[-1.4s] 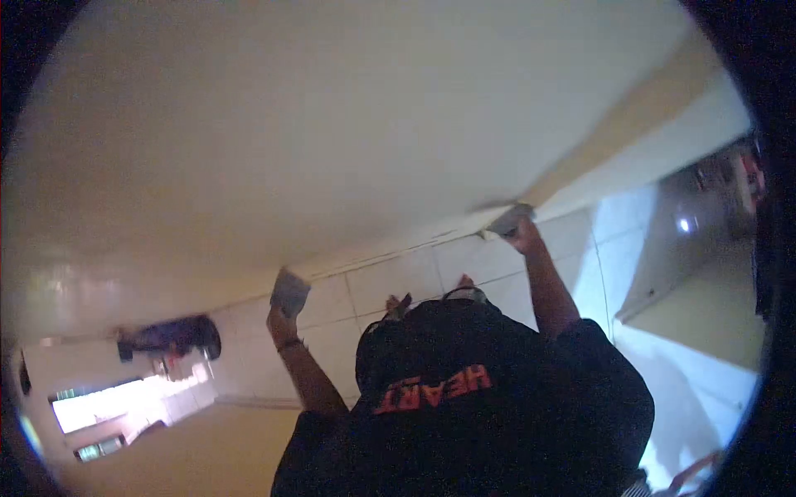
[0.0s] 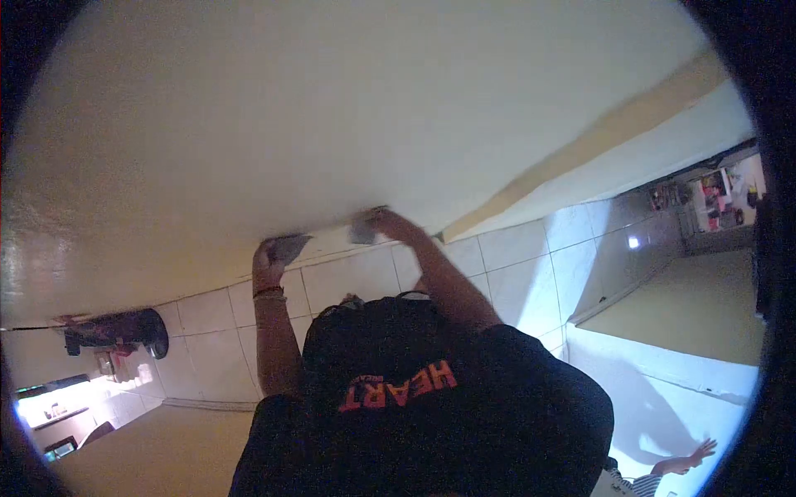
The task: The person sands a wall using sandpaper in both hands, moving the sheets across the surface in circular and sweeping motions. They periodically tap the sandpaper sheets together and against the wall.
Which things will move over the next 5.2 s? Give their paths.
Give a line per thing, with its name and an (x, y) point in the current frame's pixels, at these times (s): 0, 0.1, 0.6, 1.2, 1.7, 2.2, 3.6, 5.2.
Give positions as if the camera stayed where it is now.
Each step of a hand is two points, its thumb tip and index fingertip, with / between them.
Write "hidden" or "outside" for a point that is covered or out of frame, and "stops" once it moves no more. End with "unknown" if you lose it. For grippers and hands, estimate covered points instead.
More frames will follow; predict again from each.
gray and tan sandpaper sheet: (287, 247) (295, 242) (339, 241) (283, 252) (223, 263) (266, 247) (195, 272) (309, 223)
gray and tan sandpaper sheet: (364, 227) (383, 223) (376, 223) (423, 213) (472, 203) (427, 211) (469, 197) (420, 197)
left hand: (274, 242)/(274, 234) (286, 243)/(286, 237) (328, 239)/(329, 227) (288, 253)/(285, 242) (225, 262)/(223, 260) (270, 244)/(269, 240) (201, 269)/(199, 262) (315, 230)/(316, 226)
right hand: (373, 228)/(363, 222) (396, 220)/(385, 215) (383, 226)/(374, 220) (424, 207)/(416, 201) (468, 195)/(463, 192) (439, 207)/(431, 200) (474, 187)/(473, 182) (430, 198)/(424, 191)

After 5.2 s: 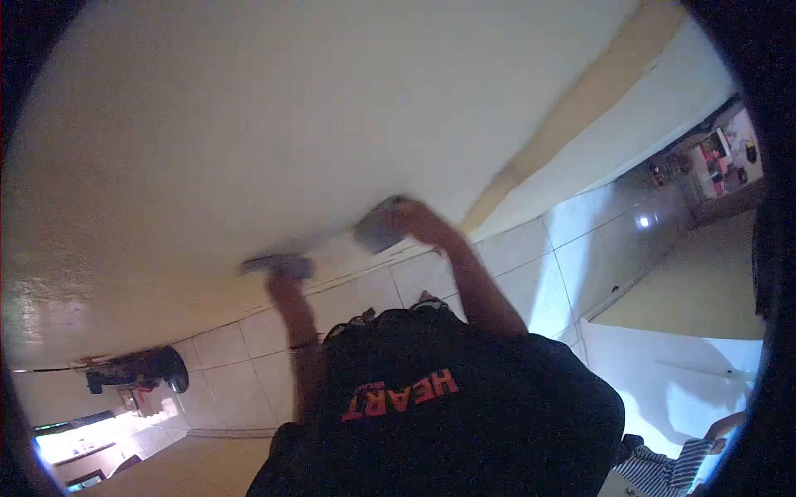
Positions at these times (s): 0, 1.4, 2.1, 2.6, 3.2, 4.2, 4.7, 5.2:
gray and tan sandpaper sheet: (280, 265) (210, 293) (205, 289) (243, 268) (246, 268) (177, 317) (52, 351) (28, 323)
gray and tan sandpaper sheet: (382, 225) (264, 281) (263, 276) (381, 224) (382, 228) (251, 285) (460, 223) (98, 85)
left hand: (284, 271)/(287, 266) (214, 293)/(220, 288) (216, 297)/(219, 293) (256, 273)/(253, 271) (247, 277)/(244, 278) (167, 318)/(172, 317) (63, 339)/(59, 344) (39, 318)/(25, 321)
right hand: (390, 225)/(385, 219) (268, 278)/(279, 277) (267, 271)/(272, 271) (403, 220)/(394, 210) (401, 219)/(400, 215) (254, 278)/(262, 264) (453, 228)/(462, 219) (118, 95)/(91, 72)

